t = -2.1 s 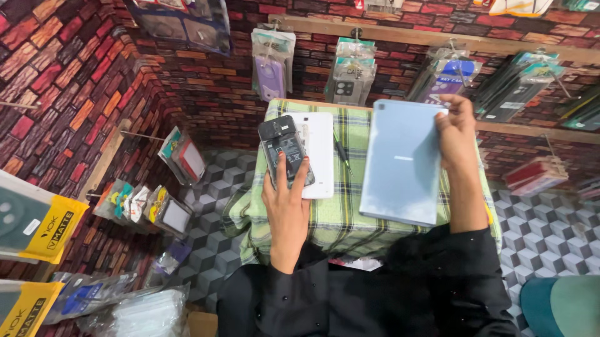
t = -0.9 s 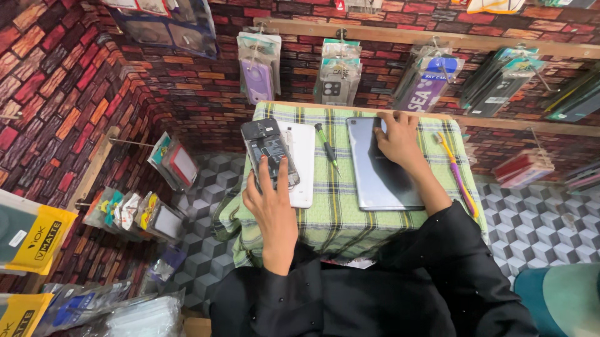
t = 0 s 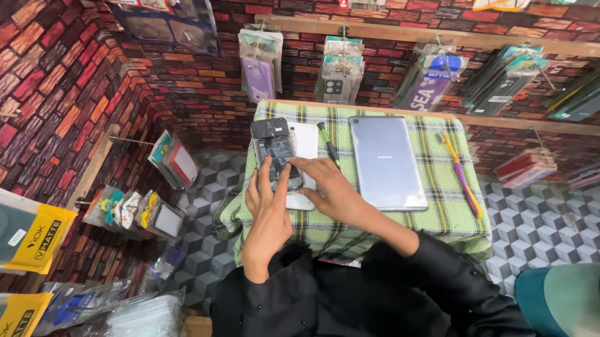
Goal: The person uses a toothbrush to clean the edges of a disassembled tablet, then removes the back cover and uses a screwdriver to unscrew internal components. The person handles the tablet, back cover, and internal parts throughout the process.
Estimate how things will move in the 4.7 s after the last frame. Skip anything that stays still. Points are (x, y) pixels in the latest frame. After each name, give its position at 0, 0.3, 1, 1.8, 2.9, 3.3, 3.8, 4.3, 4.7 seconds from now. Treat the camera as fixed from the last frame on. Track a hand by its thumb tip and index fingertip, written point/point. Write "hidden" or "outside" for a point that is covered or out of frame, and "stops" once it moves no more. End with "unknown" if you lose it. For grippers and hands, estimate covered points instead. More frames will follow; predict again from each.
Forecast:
grey Samsung tablet: (386, 163) (386, 163) (386, 163) (382, 165) (381, 182) (385, 188) (384, 187) (385, 188) (369, 210)
grey tablet back cover: (386, 163) (386, 163) (386, 163) (382, 165) (381, 182) (385, 188) (384, 187) (385, 188) (389, 177)
green and black screwdriver: (329, 144) (329, 144) (337, 146) (392, 135) (379, 186) (394, 192) (399, 191) (395, 201) (396, 220)
left hand: (279, 211)/(287, 166) (298, 215)/(290, 166) (289, 183)/(275, 161) (339, 204)/(346, 192) (324, 199)/(328, 175) (322, 204)/(333, 179) (331, 219)/(343, 207) (335, 218)/(343, 207) (343, 212)/(343, 195)
right hand: (302, 193)/(292, 160) (302, 192)/(293, 163) (328, 156)/(324, 144) (370, 154)/(400, 149) (369, 221)/(381, 177) (398, 224)/(389, 187) (397, 224)/(391, 188) (382, 221)/(383, 188) (376, 213)/(380, 195)

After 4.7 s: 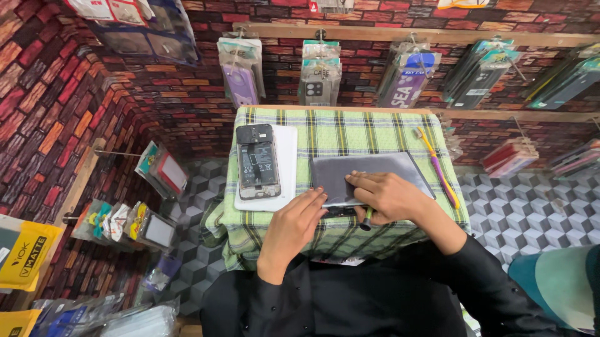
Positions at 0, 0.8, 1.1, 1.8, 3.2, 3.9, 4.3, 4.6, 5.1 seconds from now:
grey Samsung tablet: (349, 208) (368, 184) stops
grey tablet back cover: (367, 174) (367, 145) (358, 118) (348, 132) (354, 128) stops
green and black screwdriver: (368, 216) (414, 168) (398, 111) (365, 116) (358, 173) (355, 184) (354, 185) (357, 186) (379, 166)
left hand: (325, 212)/(324, 195) (325, 198)/(323, 174) (342, 213)/(341, 189) (342, 219)/(339, 199) (336, 222)/(331, 186) (337, 220)/(329, 202) stops
right hand: (358, 210)/(361, 192) (412, 145)/(422, 154) (411, 114)/(403, 107) (379, 122)/(369, 114) (352, 187)/(372, 156) (350, 197)/(366, 170) (347, 200)/(365, 172) (342, 201)/(366, 173) (372, 180)/(379, 154)

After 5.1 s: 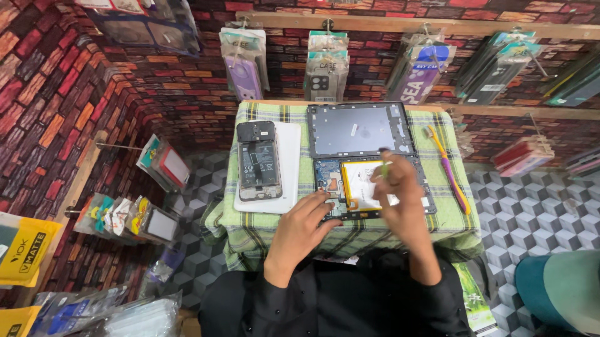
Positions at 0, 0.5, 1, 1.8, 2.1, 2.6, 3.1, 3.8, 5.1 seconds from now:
grey tablet back cover: (360, 129) (360, 129) (360, 129) (360, 129) (360, 129) (360, 132) (369, 133) stops
green and black screwdriver: (384, 168) (425, 163) (455, 166) (303, 155) (307, 143) (396, 108) (399, 110) (312, 158) (341, 137)
yellow and purple toothbrush: (447, 168) (447, 168) (447, 164) (286, 156) (297, 158) (297, 158) (297, 158) (295, 154) (302, 154)
left hand: (338, 223)/(330, 206) (335, 221)/(328, 207) (324, 216)/(329, 206) (328, 218)/(329, 206) (326, 207)/(325, 200) (335, 209)/(330, 193) (340, 213)/(337, 194) (316, 195)/(312, 188) (332, 206)/(325, 187)
right hand: (377, 183)/(386, 156) (428, 189)/(415, 166) (445, 178)/(472, 145) (298, 165)/(302, 133) (310, 155)/(307, 135) (386, 116)/(390, 101) (393, 113)/(396, 106) (303, 165)/(303, 139) (340, 134)/(341, 110)

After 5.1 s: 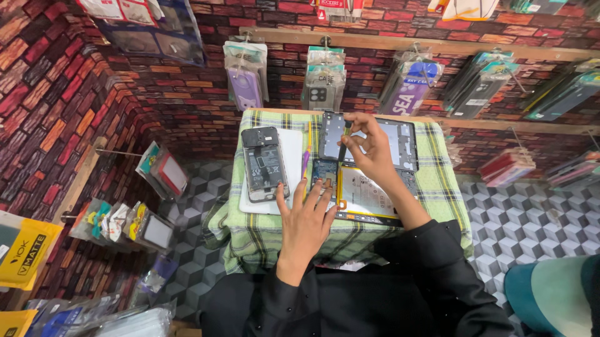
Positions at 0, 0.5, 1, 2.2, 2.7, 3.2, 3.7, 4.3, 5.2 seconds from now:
green and black screwdriver: (344, 142) (343, 146) (343, 149) (345, 143) (345, 144) (345, 144) (361, 126) (356, 131) (335, 138)
right hand: (342, 140)/(345, 118) (343, 142)/(347, 124) (342, 147)/(350, 130) (344, 153)/(352, 123) (345, 155)/(352, 122) (345, 151)/(353, 120) (358, 133)/(376, 104) (350, 136)/(352, 129) (332, 145)/(333, 124)

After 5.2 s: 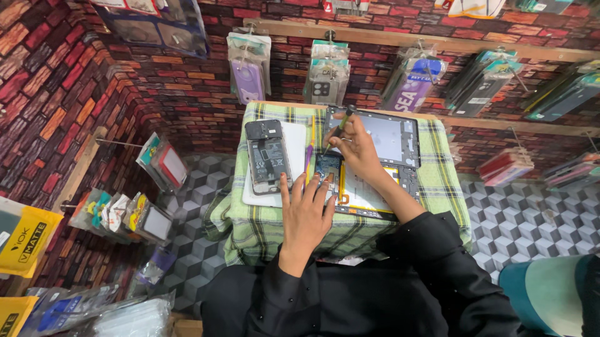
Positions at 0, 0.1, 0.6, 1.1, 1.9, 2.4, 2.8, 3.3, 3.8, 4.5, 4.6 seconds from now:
green and black screwdriver: (337, 132) (338, 131) (338, 131) (329, 135) (327, 130) (327, 128) (328, 128) (332, 125) (341, 119) (333, 123) (339, 118)
right hand: (333, 140)/(335, 118) (332, 140)/(335, 116) (332, 142)/(335, 120) (325, 142)/(337, 104) (325, 134)/(337, 110) (324, 133)/(335, 106) (325, 134)/(335, 105) (330, 131)/(340, 103) (340, 123)/(354, 95) (332, 129)/(343, 101) (337, 123)/(352, 96)

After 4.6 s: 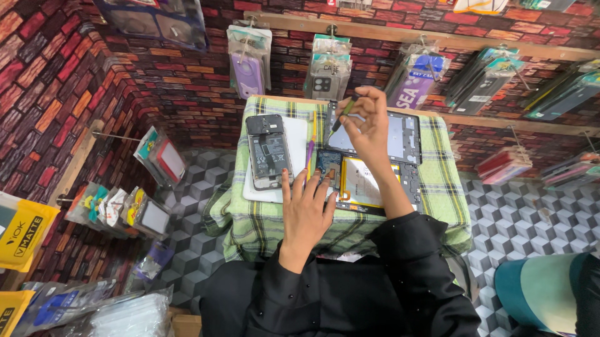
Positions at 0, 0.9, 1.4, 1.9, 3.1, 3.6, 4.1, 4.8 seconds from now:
green and black screwdriver: (343, 114) (333, 126) (324, 139) (324, 138) (330, 140) (331, 137) (333, 138) (343, 124)
left hand: (333, 194)/(326, 178) (332, 193)/(325, 180) (331, 192)/(325, 184) (331, 192)/(324, 184) (330, 191)/(324, 183) (331, 191)/(324, 185) (329, 185)/(325, 182) (328, 170)/(321, 162)
right hand: (342, 119)/(357, 92) (329, 133)/(338, 102) (323, 145)/(327, 112) (323, 145)/(327, 112) (327, 148)/(336, 118) (330, 145)/(338, 114) (333, 145)/(341, 117) (345, 130)/(358, 103)

